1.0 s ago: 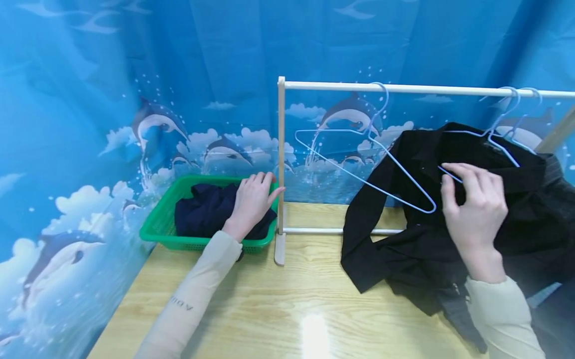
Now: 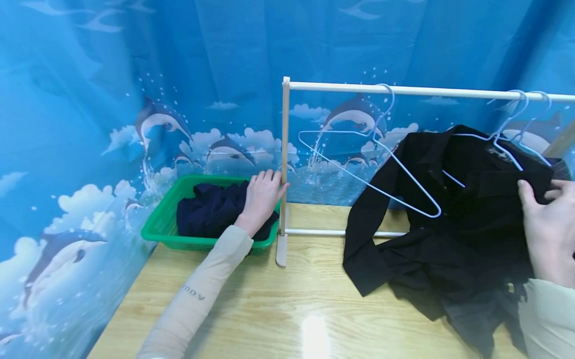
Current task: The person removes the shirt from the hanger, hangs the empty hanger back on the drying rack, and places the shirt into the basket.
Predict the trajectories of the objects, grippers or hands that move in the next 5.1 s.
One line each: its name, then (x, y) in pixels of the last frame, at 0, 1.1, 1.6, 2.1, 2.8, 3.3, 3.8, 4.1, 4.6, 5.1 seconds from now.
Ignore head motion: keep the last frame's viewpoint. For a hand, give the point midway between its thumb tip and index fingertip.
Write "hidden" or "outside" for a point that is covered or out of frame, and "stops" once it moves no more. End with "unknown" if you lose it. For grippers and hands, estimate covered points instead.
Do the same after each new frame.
black collared shirt: (463, 223) (456, 232) (439, 255) (437, 268) (426, 272) (413, 266) (396, 261) (382, 259) (372, 257) (349, 258)
light blue wire hanger: (489, 161) (472, 180) (452, 222) (448, 240) (427, 244) (398, 235) (378, 226) (368, 221) (365, 215) (340, 212)
left hand: (284, 183) (284, 184) (284, 183) (284, 184) (284, 183) (284, 183) (284, 185) (285, 190) (285, 196) (254, 203)
right hand: (542, 183) (527, 206) (510, 249) (508, 272) (491, 274) (459, 263) (433, 247) (423, 239) (421, 228) (391, 230)

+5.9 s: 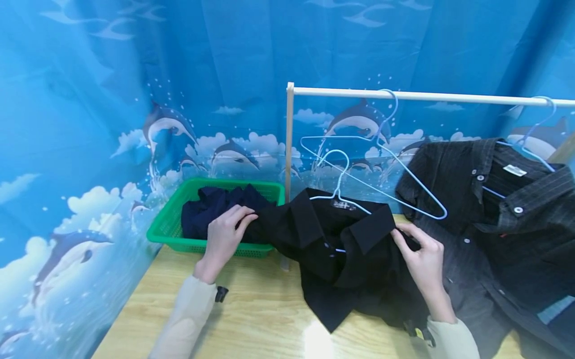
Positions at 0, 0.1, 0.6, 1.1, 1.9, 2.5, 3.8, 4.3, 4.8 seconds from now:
black collared shirt: (341, 264) (341, 264) (343, 266) (338, 269) (337, 267) (337, 270) (334, 271) (335, 277) (333, 278)
light blue wire hanger: (334, 217) (334, 217) (330, 222) (312, 227) (303, 224) (307, 229) (308, 222) (323, 239) (328, 245)
left hand: (256, 216) (257, 217) (269, 218) (294, 218) (283, 214) (288, 217) (277, 212) (296, 225) (297, 226)
right hand: (395, 229) (395, 230) (390, 232) (374, 238) (398, 224) (383, 227) (401, 231) (370, 239) (368, 244)

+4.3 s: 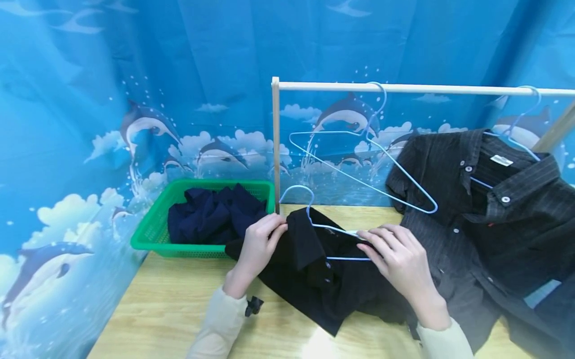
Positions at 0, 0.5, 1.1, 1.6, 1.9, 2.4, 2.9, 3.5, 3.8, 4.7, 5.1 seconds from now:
light blue wire hanger: (314, 239) (320, 245) (370, 228) (406, 216) (400, 211) (375, 202) (356, 166) (336, 145) (332, 154) stops
left hand: (287, 225) (288, 226) (270, 218) (255, 213) (264, 219) (266, 221) (269, 222) (272, 224) (270, 223) (275, 224) (306, 235)
right hand: (362, 237) (360, 242) (426, 224) (474, 223) (467, 221) (430, 214) (407, 178) (374, 154) (369, 163) (364, 218) (364, 238)

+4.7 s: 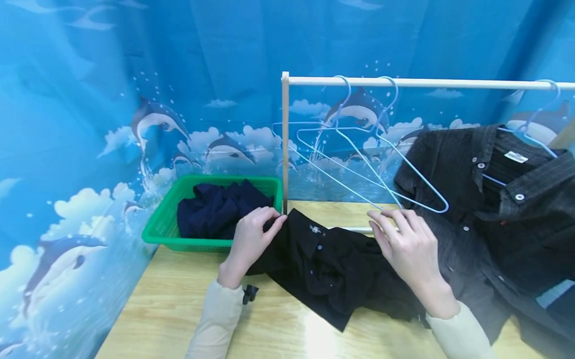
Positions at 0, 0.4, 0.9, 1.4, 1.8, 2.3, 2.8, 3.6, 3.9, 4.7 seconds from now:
black collared shirt: (334, 270) (338, 273) (345, 275) (346, 276) (344, 274) (341, 276) (329, 274) (327, 282) (328, 279) (313, 279)
left hand: (284, 220) (314, 232) (335, 281) (301, 257) (284, 259) (297, 255) (298, 276) (307, 261) (304, 267) (305, 270)
right hand: (374, 215) (373, 235) (363, 270) (383, 270) (378, 266) (378, 270) (337, 263) (321, 276) (351, 258) (317, 274)

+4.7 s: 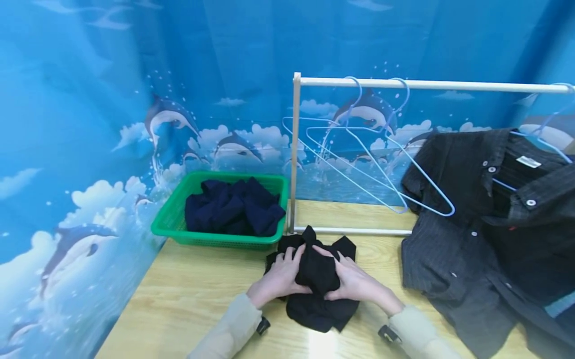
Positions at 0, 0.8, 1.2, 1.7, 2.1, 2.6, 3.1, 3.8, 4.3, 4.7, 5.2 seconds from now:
black collared shirt: (316, 277) (323, 255) (302, 230) (239, 180) (233, 202) (233, 202) (216, 192) (216, 198) stops
left hand: (308, 268) (313, 245) (288, 217) (227, 168) (222, 212) (222, 201) (258, 188) (294, 178) (296, 178) (297, 176) (295, 173)
right hand: (320, 273) (331, 254) (308, 227) (250, 182) (247, 221) (257, 217) (311, 219) (476, 177) outside outside outside

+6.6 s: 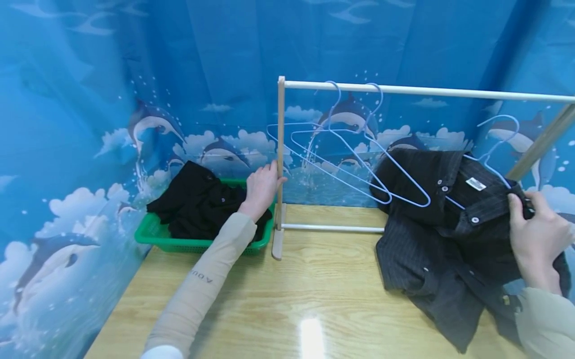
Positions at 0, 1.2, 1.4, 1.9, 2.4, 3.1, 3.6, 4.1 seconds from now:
dark grey striped shirt: (463, 244) (444, 261) (444, 263) (442, 267) (442, 268) (440, 269) (441, 271) (438, 273)
light blue wire hanger: (476, 178) (440, 214) (440, 217) (437, 223) (438, 225) (436, 230) (437, 234) (425, 237)
right hand: (523, 194) (479, 225) (478, 229) (476, 236) (477, 240) (475, 247) (477, 254) (465, 256)

